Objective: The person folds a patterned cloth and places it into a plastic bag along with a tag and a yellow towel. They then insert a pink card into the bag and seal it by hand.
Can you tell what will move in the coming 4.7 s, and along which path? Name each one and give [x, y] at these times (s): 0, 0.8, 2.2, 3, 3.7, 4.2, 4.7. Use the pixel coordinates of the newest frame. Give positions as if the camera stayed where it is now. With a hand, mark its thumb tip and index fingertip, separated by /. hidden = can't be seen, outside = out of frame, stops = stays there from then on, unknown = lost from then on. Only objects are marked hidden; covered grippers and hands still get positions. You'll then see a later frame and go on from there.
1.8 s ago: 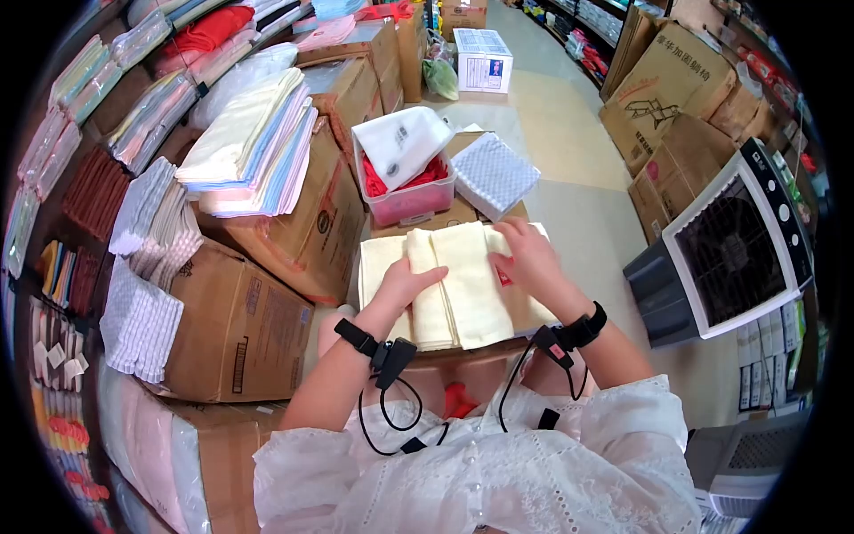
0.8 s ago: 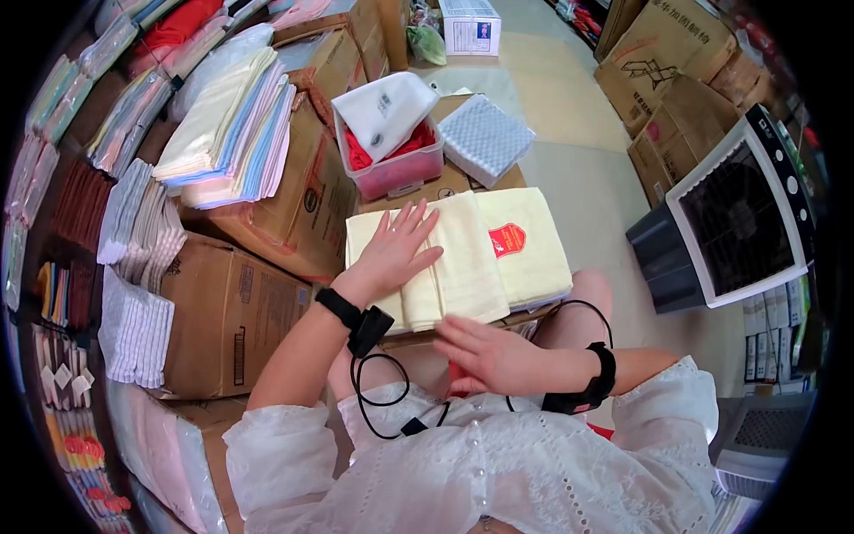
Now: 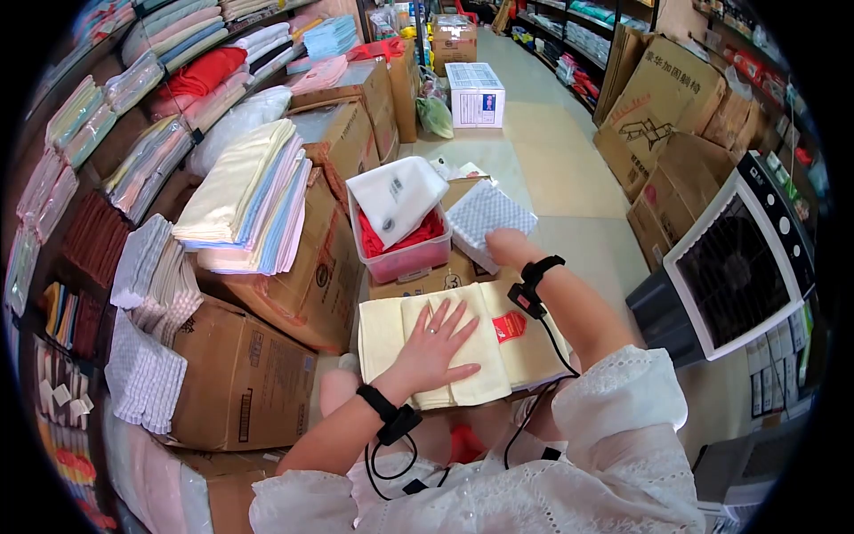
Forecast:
gray checked cloth with tag: [491, 218] [525, 207] [456, 339] [444, 322] [447, 313] [439, 326] [446, 332]
right hand: [493, 251]/[495, 245] [532, 160]/[527, 155] [524, 333]/[514, 333] [483, 288]/[485, 291] [480, 285]/[491, 282] [476, 297]/[472, 285] [464, 274]/[461, 258]

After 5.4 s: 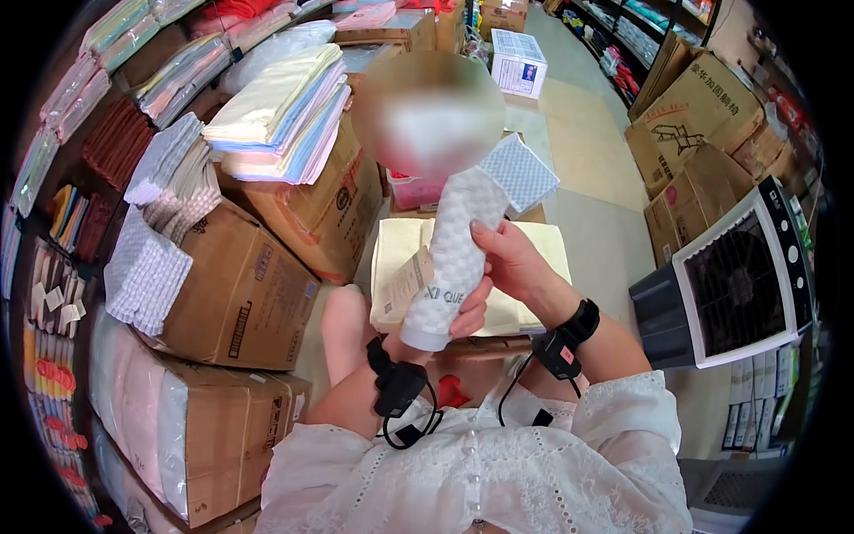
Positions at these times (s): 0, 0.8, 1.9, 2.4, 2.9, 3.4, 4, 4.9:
gray checked cloth with tag: [455, 256] [545, 298] [491, 315] [473, 333] [459, 267] [470, 273] stops
left hand: [443, 256]/[488, 267] [517, 362]/[529, 333] [436, 315]/[435, 289] [451, 301]/[432, 268] [450, 249]/[452, 246] [459, 254]/[456, 259] [460, 257]/[444, 257] [482, 311]/[478, 267]
right hand: [475, 218]/[451, 216] [560, 259]/[553, 245] [493, 274]/[481, 268] [476, 289]/[463, 279] [465, 232]/[466, 232] [471, 238]/[481, 243] [482, 227]/[490, 200] [481, 261]/[470, 231]

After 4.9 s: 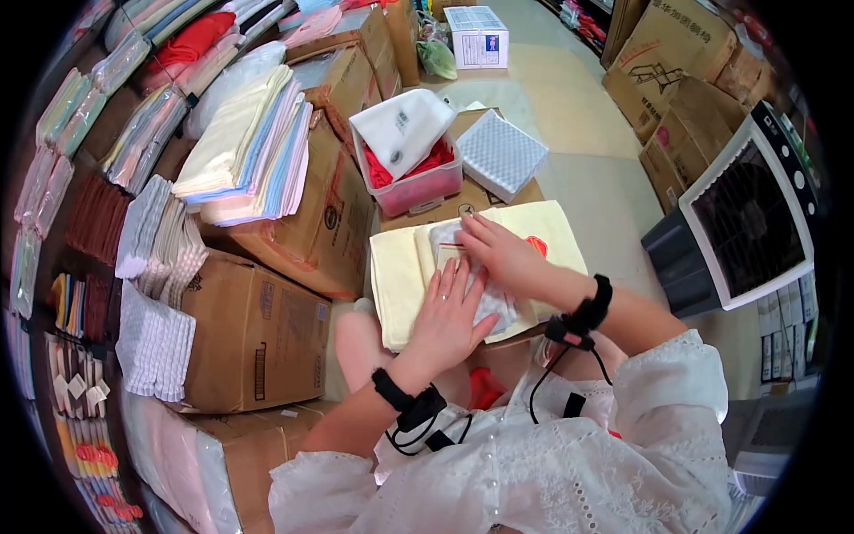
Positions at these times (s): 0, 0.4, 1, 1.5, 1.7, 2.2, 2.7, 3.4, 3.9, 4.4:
thin red strip: hidden hidden hidden hidden hidden hidden [441, 139] [449, 157] [460, 253] [459, 271]
right hand: [482, 258]/[462, 229] [493, 280]/[474, 248] [440, 162]/[436, 162] [439, 164]/[441, 162] [429, 145]/[426, 149] [436, 131]/[434, 130] [437, 132]/[446, 130] [445, 145]/[450, 146] [492, 256]/[482, 255] [480, 268]/[473, 269]

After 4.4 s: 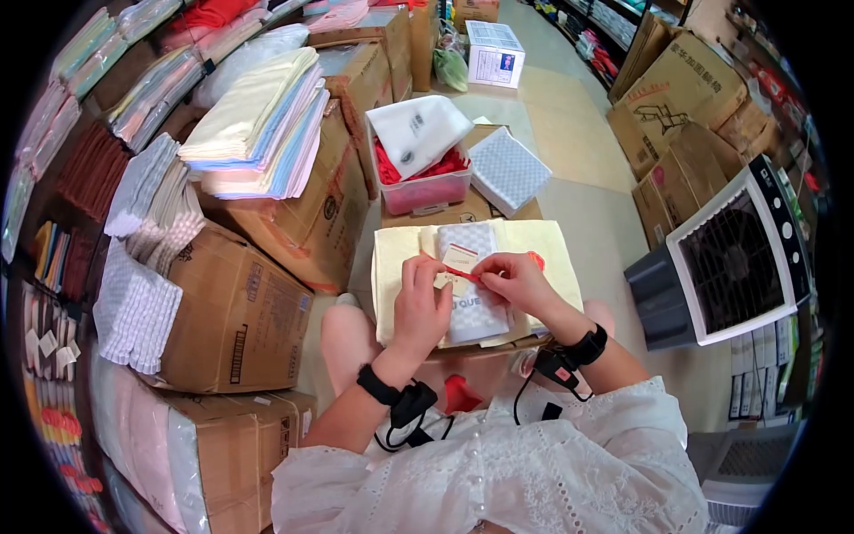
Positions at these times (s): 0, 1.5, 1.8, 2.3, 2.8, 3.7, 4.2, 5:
left hand: [447, 284]/[442, 268] [456, 288]/[460, 266] [456, 289]/[466, 269] [459, 290]/[465, 272] [443, 266]/[440, 282] [408, 255]/[410, 284] [412, 259]/[410, 284] [413, 259]/[411, 285]
right hand: [484, 274]/[477, 274] [476, 297]/[467, 293] [492, 258]/[480, 243] [495, 250]/[484, 241] [474, 279]/[486, 271] [454, 144]/[448, 131] [434, 139]/[436, 134] [428, 113]/[440, 110]

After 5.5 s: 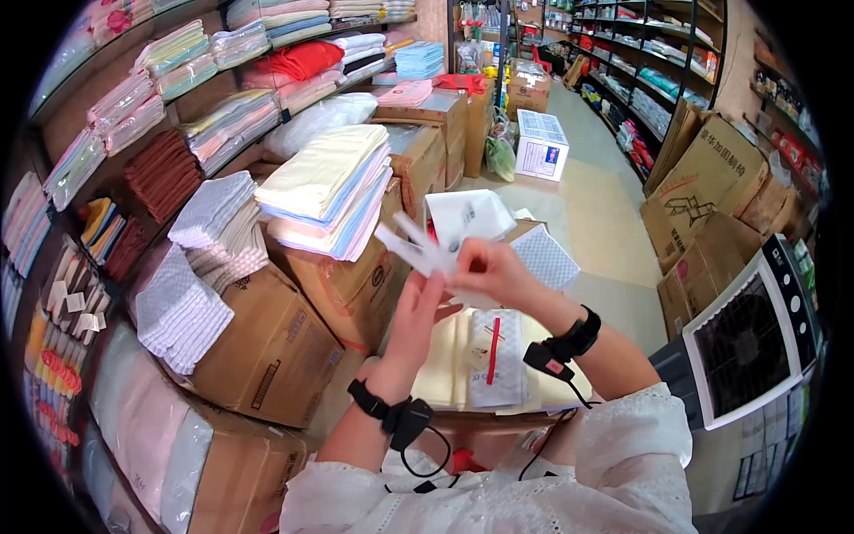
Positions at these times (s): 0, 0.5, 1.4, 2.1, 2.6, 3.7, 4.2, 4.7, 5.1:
frosted plastic bag: [443, 264] [544, 204] [627, 276] [423, 270] [416, 305] [474, 457] [477, 453] [403, 416] [371, 404]
small bunch of frosted plastic bags: [415, 251] [389, 239] [469, 230] stops
left hand: [436, 278]/[444, 274] [401, 227]/[407, 228] [492, 240]/[470, 246] [459, 254]/[453, 272] [438, 287]/[443, 299] [445, 477]/[447, 484] [485, 532]/outside [408, 463]/[395, 431] [397, 436]/[381, 394]
right hand: [451, 270]/[469, 268] [619, 209]/[613, 220] [670, 288]/[662, 294] [467, 275]/[464, 269] [455, 282]/[453, 285] [498, 420]/[505, 427] [472, 448]/[489, 449] [413, 503]/[401, 494] [412, 498]/[392, 488]

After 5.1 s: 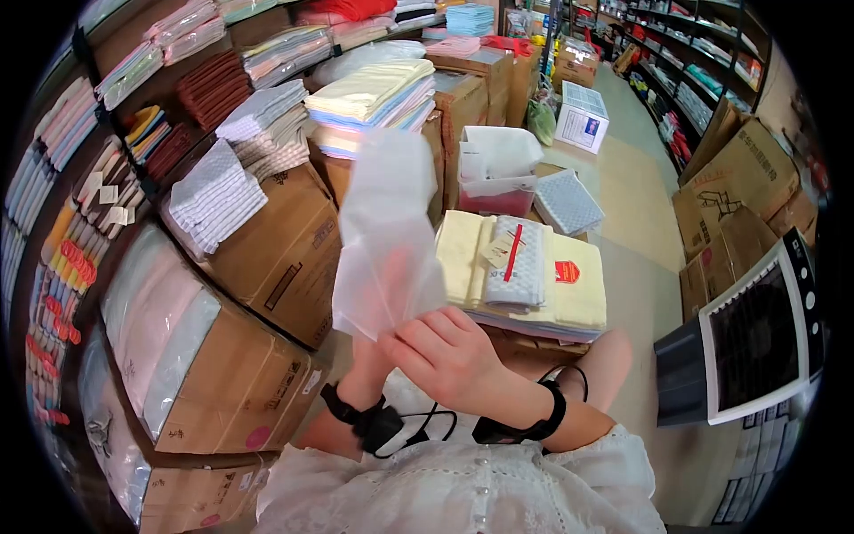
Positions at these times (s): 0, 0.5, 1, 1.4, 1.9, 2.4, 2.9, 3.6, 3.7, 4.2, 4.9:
frosted plastic bag: [388, 238] [368, 297] [368, 300] [388, 299] [403, 311] [370, 268] [347, 289] [438, 263] [450, 247] [459, 197] [435, 236]
left hand: [407, 292]/[398, 252] [399, 267]/[383, 232] [385, 295]/[384, 261] [375, 311]/[391, 277] [374, 315]/[400, 285] [329, 281]/[370, 246] [287, 257]/[343, 213] [397, 315]/[447, 307] [403, 340]/[423, 324] [407, 237]/[412, 225] [464, 256]/[477, 221]
right hand: [410, 359]/[392, 334] [377, 399]/[354, 384] [371, 402]/[346, 387] [479, 249]/[478, 233] [487, 243]/[477, 250] [415, 328]/[408, 327] [418, 356]/[420, 366] [532, 184]/[520, 210] [549, 168]/[534, 188] [530, 156]/[522, 177] [518, 250]/[542, 262]

